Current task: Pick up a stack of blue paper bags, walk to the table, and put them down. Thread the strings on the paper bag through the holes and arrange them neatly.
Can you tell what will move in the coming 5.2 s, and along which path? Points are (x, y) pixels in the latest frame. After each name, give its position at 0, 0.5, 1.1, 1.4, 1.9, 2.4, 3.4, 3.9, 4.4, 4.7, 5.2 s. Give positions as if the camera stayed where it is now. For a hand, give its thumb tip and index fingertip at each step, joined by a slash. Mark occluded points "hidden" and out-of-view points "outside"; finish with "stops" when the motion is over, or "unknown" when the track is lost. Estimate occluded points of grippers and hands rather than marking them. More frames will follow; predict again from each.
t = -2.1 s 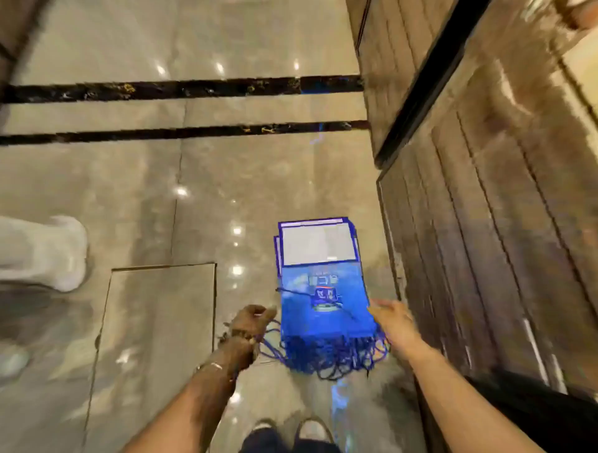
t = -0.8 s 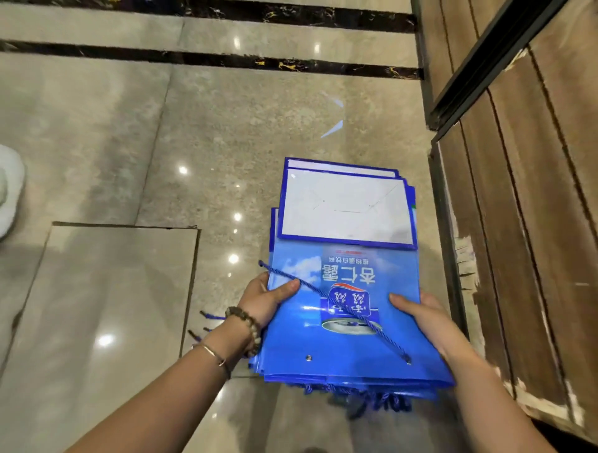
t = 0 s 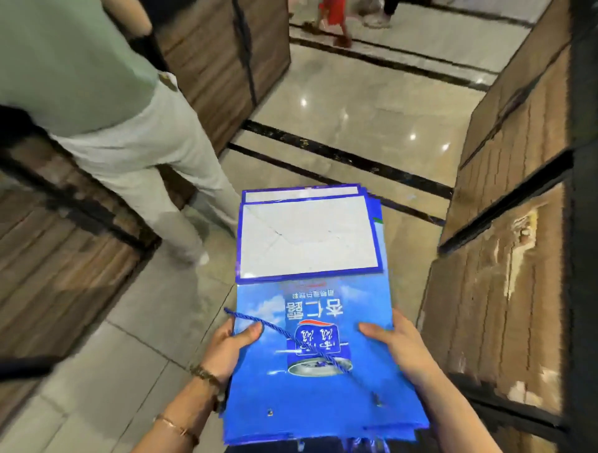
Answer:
stack of blue paper bags: (318, 316) (76, 448) outside hidden hidden hidden hidden hidden hidden hidden hidden
blue paper bag with rope handles: (316, 308) (61, 452) outside hidden hidden hidden hidden hidden hidden hidden hidden
left hand: (271, 334)/(266, 322) outside unknown
right hand: (354, 335)/(356, 312) (93, 451)/(108, 411) outside unknown

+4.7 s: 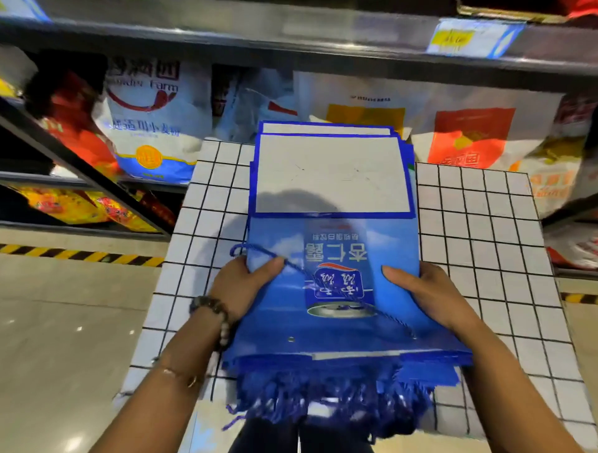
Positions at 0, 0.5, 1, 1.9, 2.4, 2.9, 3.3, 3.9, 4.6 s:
stack of blue paper bags: (335, 266) (340, 274) outside stops
blue paper bag with rope handles: (335, 248) (341, 248) (339, 361) (313, 436) (311, 430) (313, 443) outside (322, 396) (324, 412)
left hand: (289, 253)/(279, 267) (253, 255)/(246, 244) (296, 295)/(311, 293) outside/(291, 418) outside/(274, 423) outside/(273, 433) outside/(271, 446) (292, 403)/(259, 379) (279, 440)/(256, 422)
right hand: (383, 271)/(381, 267) (388, 270)/(401, 278) (303, 345)/(309, 341) (290, 434)/(311, 447) (272, 426)/(299, 429) (274, 411)/(301, 419) (285, 440)/(293, 435) (282, 384)/(285, 368) (298, 372)/(275, 363)

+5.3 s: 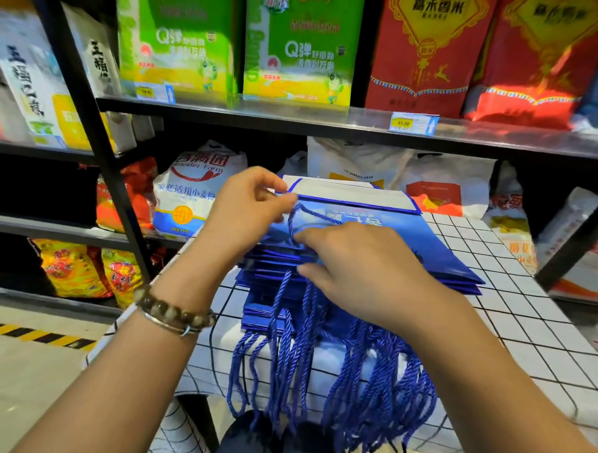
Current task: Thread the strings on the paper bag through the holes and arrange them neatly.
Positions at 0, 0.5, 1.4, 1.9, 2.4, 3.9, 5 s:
blue paper bag with rope handles: (355, 224) (351, 101) (340, 232) (340, 238) (340, 240) (331, 230) (330, 230)
left hand: (293, 197)/(288, 191) (390, 205)/(371, 114) (385, 308)/(377, 254) (277, 232)/(276, 230) (345, 179)/(338, 188) (308, 232)/(289, 248) (300, 233)/(266, 267)
right hand: (286, 257)/(288, 229) (432, 72)/(414, 70) (373, 218)/(368, 210) (373, 208)/(362, 208) (323, 216)/(331, 232) (313, 234)/(304, 232) (313, 248)/(314, 248)

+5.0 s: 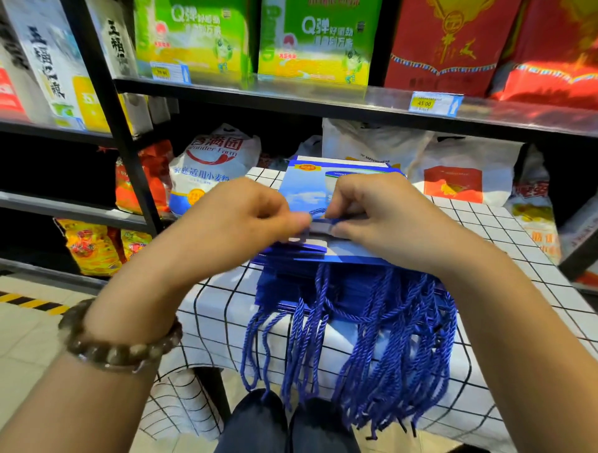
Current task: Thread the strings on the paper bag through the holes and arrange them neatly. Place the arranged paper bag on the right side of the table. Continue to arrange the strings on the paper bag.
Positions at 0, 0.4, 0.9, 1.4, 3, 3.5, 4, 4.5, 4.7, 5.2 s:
stack of blue paper bags: (355, 278) (355, 278) (355, 278) (355, 278) (355, 278) (355, 278) (373, 226) (341, 225) (334, 247) (334, 247)
blue paper bag with rope handles: (346, 207) (353, 204) (365, 187) (368, 33) (506, 281) (516, 286) (506, 279) stops
blue paper bag with rope handles: hidden hidden hidden (360, 210) (360, 210) (360, 210) (356, 199) (337, 196) (337, 195) (347, 192)
left hand: (316, 210)/(281, 243) (321, 202)/(312, 189) (296, 216)/(302, 183) (263, 90)/(265, 71) (429, 247)/(418, 232) (493, 213)/(468, 213) (423, 241)/(404, 222) (387, 226)/(381, 222) (383, 236)/(370, 229) (336, 183)/(342, 181)
right hand: (327, 227)/(329, 225) (335, 239)/(339, 239) (361, 205)/(356, 201) (506, 67)/outside (531, 265)/(563, 262) (456, 254)/(475, 236) (416, 221)/(407, 221) (402, 212)/(409, 189) (370, 242)/(350, 224) (402, 195)/(404, 199)

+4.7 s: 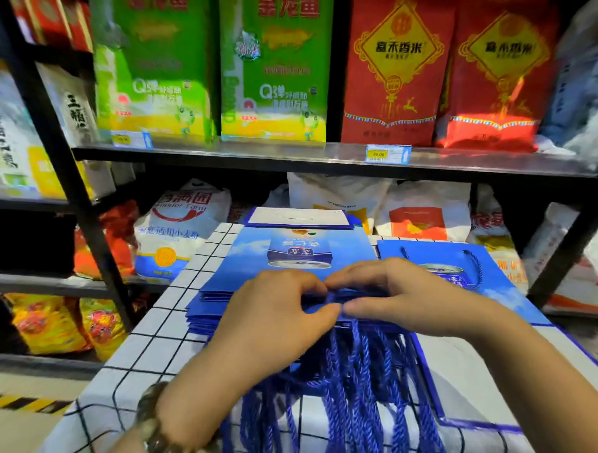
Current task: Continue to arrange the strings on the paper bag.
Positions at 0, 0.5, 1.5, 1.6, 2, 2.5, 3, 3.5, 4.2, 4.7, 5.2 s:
blue paper bag with rope handles: (301, 257) (311, 253) (303, 259) (302, 260) (302, 261) (300, 264) (303, 283) (295, 277) (299, 268) (301, 272) (307, 272)
left hand: (348, 305)/(337, 293) (296, 251)/(301, 250) (298, 274)/(298, 280) (297, 270)/(292, 284) (292, 273)/(296, 280) (290, 288)/(294, 293) (274, 339)/(282, 329) (275, 310)/(279, 314) (277, 285)/(258, 294) (274, 295)/(255, 324) (298, 289)/(292, 275)
right hand: (337, 309)/(315, 291) (364, 253)/(367, 260) (301, 234)/(309, 240) (298, 231)/(301, 231) (282, 263)/(278, 258) (285, 285)/(284, 297) (291, 301)/(291, 310) (285, 298)/(285, 307) (285, 307)/(263, 307) (297, 301)/(281, 292) (305, 315)/(301, 315)

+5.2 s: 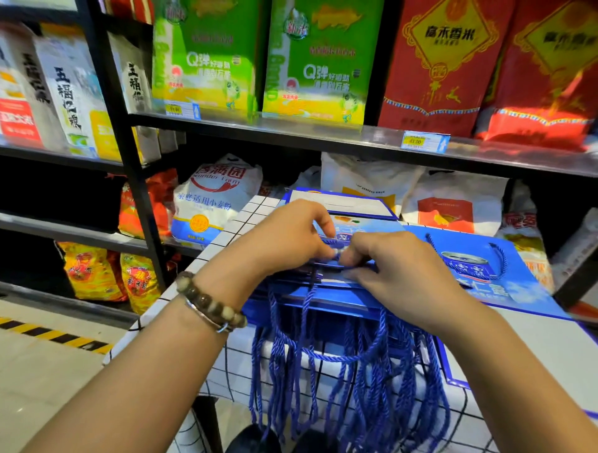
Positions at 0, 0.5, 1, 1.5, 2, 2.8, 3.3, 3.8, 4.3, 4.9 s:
blue paper bag with rope handles: (340, 238) (344, 237) (354, 156) (340, 242) (331, 248) (332, 250) (332, 244) (326, 248) (328, 239) (328, 240)
left hand: (333, 250)/(329, 236) (315, 216)/(312, 204) (350, 204)/(363, 160) (358, 249)/(351, 258) (377, 257)/(357, 278) (344, 176)/(343, 194) (345, 274)/(327, 278) (331, 281)/(329, 287) (306, 256)/(312, 242) (306, 260)/(304, 253)
right hand: (339, 269)/(336, 268) (321, 267)/(301, 241) (390, 123)/(379, 103) (396, 234)/(442, 165) (373, 215)/(387, 248) (338, 260)/(363, 279) (345, 263)/(342, 248) (321, 274)/(322, 261) (334, 271)/(298, 259) (305, 270)/(285, 251)

